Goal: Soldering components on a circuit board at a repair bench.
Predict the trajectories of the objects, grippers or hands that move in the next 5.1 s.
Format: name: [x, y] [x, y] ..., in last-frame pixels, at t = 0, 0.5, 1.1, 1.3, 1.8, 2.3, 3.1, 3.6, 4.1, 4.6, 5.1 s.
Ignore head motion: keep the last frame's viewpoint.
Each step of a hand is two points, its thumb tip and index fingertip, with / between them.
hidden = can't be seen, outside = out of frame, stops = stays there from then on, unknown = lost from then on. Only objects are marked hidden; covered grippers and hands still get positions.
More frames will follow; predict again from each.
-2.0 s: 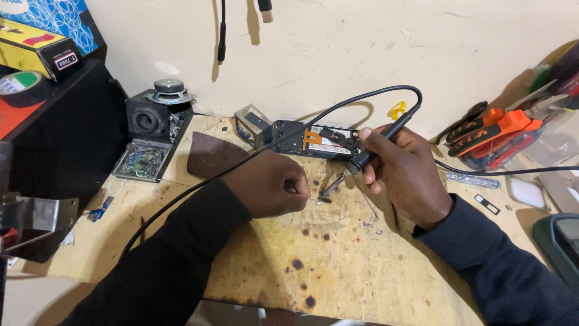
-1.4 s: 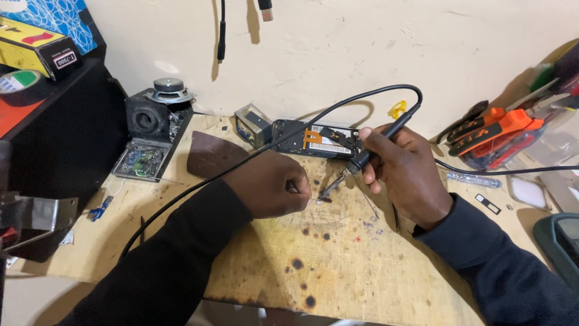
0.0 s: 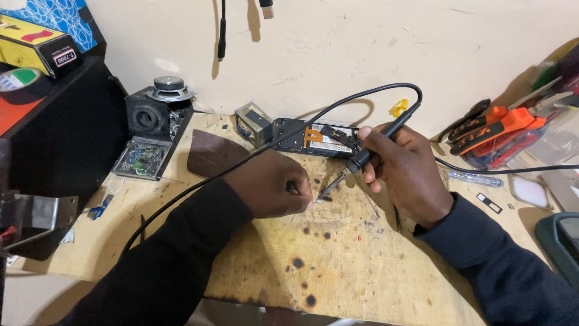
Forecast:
right hand: [364, 129]/[363, 145] [364, 128]/[364, 142] [365, 131]/[363, 143] [365, 132]/[364, 144] [365, 131]/[364, 143] [366, 132]/[365, 145] [365, 132]/[364, 145] [365, 132]/[363, 145] [365, 130]/[364, 144] [365, 131]/[363, 143] [374, 125]/[373, 137]

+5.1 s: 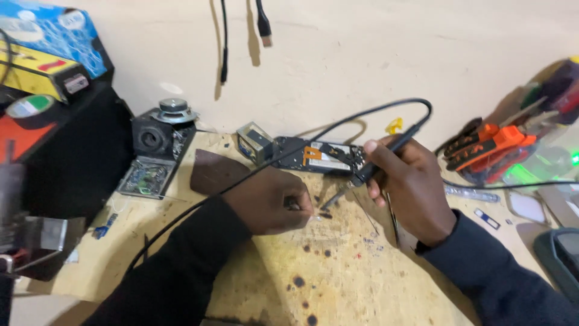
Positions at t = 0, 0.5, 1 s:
black corded soldering iron: [369, 169] [364, 156] [279, 149]
metal tweezers: [296, 206] [225, 136] hidden
tiny silver component: [319, 218] [245, 135] hidden
left hand: [309, 217]/[308, 211] [234, 134]/[240, 139] [241, 162]/[231, 165]
right hand: [370, 145]/[369, 156] [365, 148]/[358, 154] [258, 142]/[264, 151]

